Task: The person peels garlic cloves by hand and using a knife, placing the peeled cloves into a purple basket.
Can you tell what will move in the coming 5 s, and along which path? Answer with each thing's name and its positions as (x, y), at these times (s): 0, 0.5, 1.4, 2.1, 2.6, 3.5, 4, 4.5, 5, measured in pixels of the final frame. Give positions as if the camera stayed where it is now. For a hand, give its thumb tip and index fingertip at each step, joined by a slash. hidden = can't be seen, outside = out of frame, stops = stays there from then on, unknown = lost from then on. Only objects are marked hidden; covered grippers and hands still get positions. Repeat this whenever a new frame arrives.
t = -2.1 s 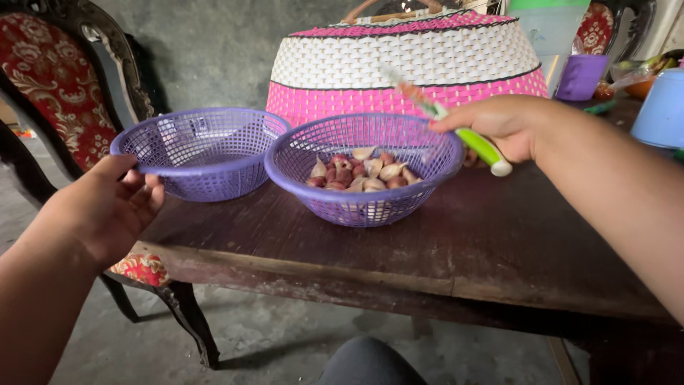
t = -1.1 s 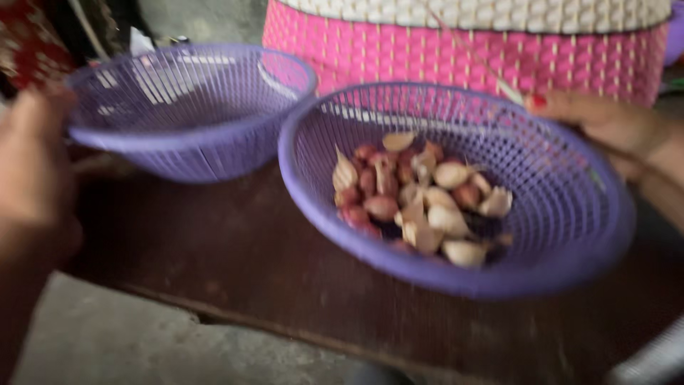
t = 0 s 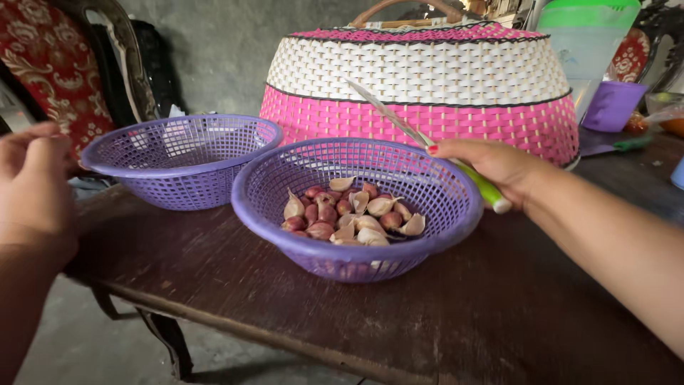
purple basket of garlic and shallots: (356, 210) (401, 198) stops
floral knife with green handle: (430, 145) (425, 106) (441, 130) (440, 129) (447, 126) (442, 126) (439, 124) (432, 122) (438, 121)
left hand: (54, 131)/(54, 120) (384, 201)/(384, 181) (389, 205)/(371, 206) (393, 205)/(372, 200) (438, 219)/(447, 211) (395, 209)/(391, 194) (400, 196)/(391, 184) (380, 192)/(377, 191) (384, 212)/(380, 201)
right hand: (436, 150)/(422, 167) (426, 120)/(414, 101) (447, 140)/(438, 141) (443, 140)/(437, 142) (454, 134)/(436, 133) (450, 137)/(435, 137) (446, 134)/(438, 135) (444, 128)/(413, 114) (447, 126)/(419, 122)

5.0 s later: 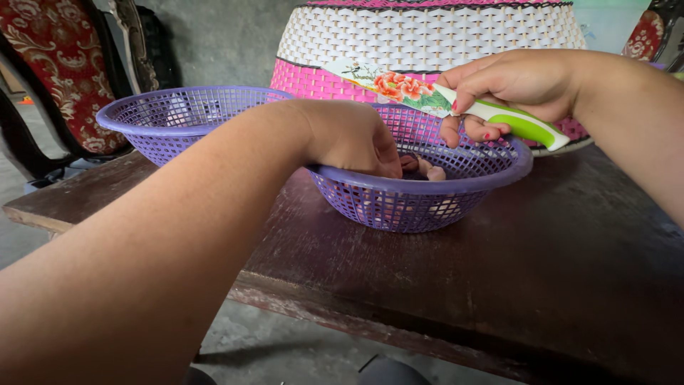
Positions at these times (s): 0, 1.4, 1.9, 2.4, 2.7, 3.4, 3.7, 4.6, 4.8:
floral knife with green handle: (447, 101) (443, 39) (452, 49) (475, 50) (489, 51) (462, 53) (447, 41) (416, 70) (417, 67)
garlic clove: hidden (371, 53) (381, 41) (376, 41) (379, 40) (411, 56) (395, 44) (385, 78) (387, 76)
left hand: (390, 192)/(385, 182) (364, 42)/(369, 50) (381, 31)/(381, 34) (374, 35)/(388, 46) (375, 24)/(388, 37) (407, 47)/(416, 73) (383, 33)/(397, 54) (383, 78)/(391, 106) (384, 77)/(394, 101)
right hand: (457, 105)/(427, 101) (433, 3)/(413, 36) (426, 31)/(445, 68) (417, 41)/(420, 73) (438, 31)/(470, 66) (476, 52)/(418, 30) (458, 40)/(400, 32) (432, 80)/(393, 69) (433, 72)/(388, 68)

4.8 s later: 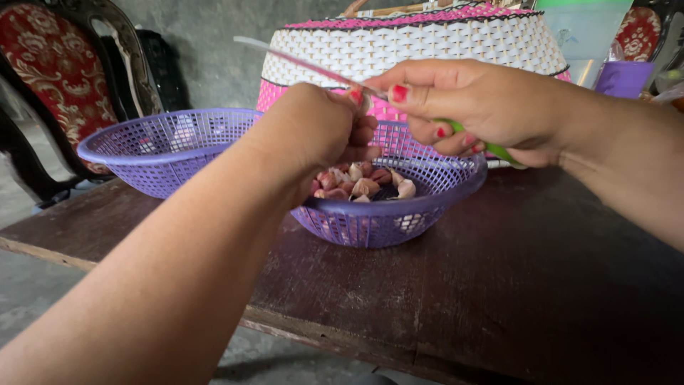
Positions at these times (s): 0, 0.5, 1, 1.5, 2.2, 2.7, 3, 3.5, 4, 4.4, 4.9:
floral knife with green handle: (385, 96) (371, 108) (361, 104) (361, 100) (377, 99) (375, 102) (416, 110) (429, 152) stops
garlic clove: (362, 102) (359, 105) (354, 102) (356, 97) (360, 97) (358, 99) (329, 92) (341, 103) (341, 105) (340, 111) (353, 109)
left hand: (359, 103)/(371, 124) (355, 95)/(360, 128) (351, 100)/(356, 133) (354, 89)/(354, 129) (358, 89)/(359, 129) (355, 90)/(356, 133) (329, 97)/(333, 116) (340, 103)/(346, 121) (340, 104)/(347, 124) (340, 106)/(349, 134) (351, 107)/(356, 133)
right hand: (402, 98)/(362, 96) (387, 102)/(349, 93) (378, 103)/(353, 95) (375, 98)/(347, 89) (389, 98)/(356, 99) (389, 96)/(359, 93) (419, 109)/(434, 119) (435, 56)/(434, 46) outside outside (441, 52)/(442, 40)

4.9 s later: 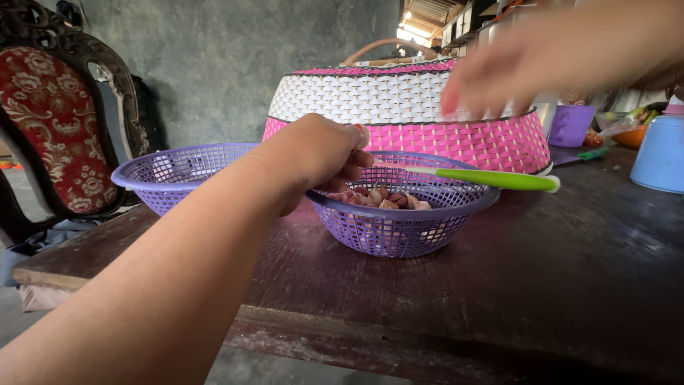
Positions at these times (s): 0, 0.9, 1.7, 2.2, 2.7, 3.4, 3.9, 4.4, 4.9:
floral knife with green handle: (433, 171) (443, 125) (391, 120) (381, 113) (381, 111) (418, 116) (414, 127) (410, 128) (427, 116)
garlic clove: (362, 136) (371, 133) (365, 118) (361, 113) (365, 115) (370, 124) (364, 136) (367, 125) (364, 132)
left hand: (362, 134)/(365, 158) (373, 129)/(374, 161) (358, 115)/(368, 148) (353, 108)/(362, 140) (363, 108)/(373, 133) (364, 120)/(372, 144) (359, 148)/(374, 158) (365, 123)/(363, 149) (360, 132)/(372, 128)
right hand: (441, 88)/(437, 79) (435, 111)/(438, 124) (399, 114)/(359, 110) (392, 110)/(355, 106) (388, 101)/(386, 125) (411, 87)/(415, 120) (407, 99)/(446, 125) (404, 101)/(414, 127) (417, 92)/(425, 117)

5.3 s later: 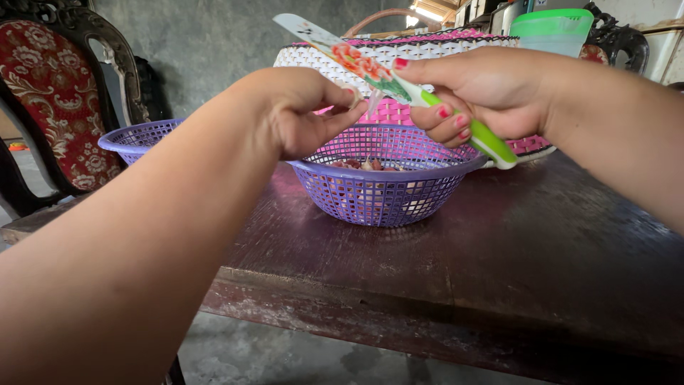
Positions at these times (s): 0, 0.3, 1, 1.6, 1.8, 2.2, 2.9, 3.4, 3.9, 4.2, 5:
floral knife with green handle: (411, 94) (389, 97) (410, 90) (400, 95) (395, 91) (374, 62) (400, 82) (413, 67) (408, 72) (413, 65) (427, 68)
garlic clove: (354, 97) (369, 100) (362, 92) (353, 90) (361, 82) (366, 67) (355, 78) (354, 73) (354, 66) (355, 66) (357, 90)
left hand: (354, 93)/(357, 82) (367, 88)/(370, 89) (358, 93)/(367, 86) (352, 91)/(361, 91) (354, 79)/(363, 79) (356, 63)/(360, 67) (350, 76)/(353, 80) (355, 80)/(359, 76) (360, 73)/(364, 67) (353, 75)/(359, 63) (359, 86)/(364, 89)
right hand: (394, 69)/(406, 103) (391, 88)/(368, 108) (401, 62)/(419, 99) (393, 71)/(413, 103) (389, 70)/(381, 100) (386, 60)/(377, 93) (397, 56)/(391, 82) (403, 35)/(405, 74) (392, 40)/(401, 68) (401, 37)/(407, 70) (408, 42)/(418, 67)

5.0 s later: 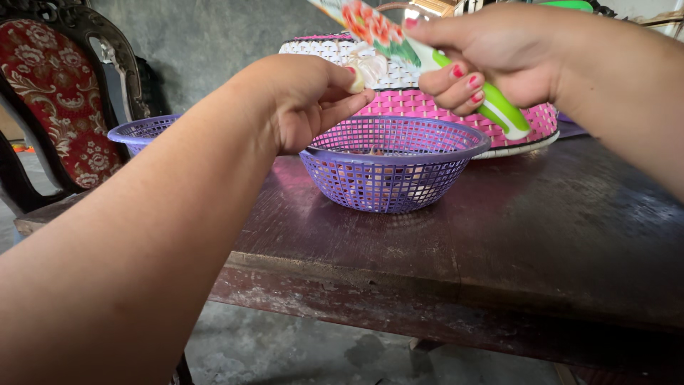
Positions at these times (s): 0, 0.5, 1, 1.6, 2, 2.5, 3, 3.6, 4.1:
floral knife with green handle: (425, 57) (411, 74) (419, 63) (429, 69) (432, 68) (425, 79) (434, 89) (437, 90) (423, 80)
garlic clove: (356, 81) (364, 80) (367, 71) (362, 82) (361, 73) hidden hidden hidden hidden
left hand: (358, 77)/(363, 80) (359, 76)/(367, 77) (355, 76)/(363, 65) (363, 70)/(364, 72) (347, 75)/(363, 64) (263, 114)/(255, 121) (363, 155)/(366, 145) (371, 166)/(380, 155) (351, 83)/(355, 85)
right hand: (406, 31)/(416, 56) (395, 47)/(405, 70) (407, 34)/(437, 60) (420, 44)/(427, 66) (418, 48)/(432, 73) (406, 63)/(421, 82) (420, 72)/(428, 86) (421, 74)/(438, 89) (411, 64)/(429, 89)

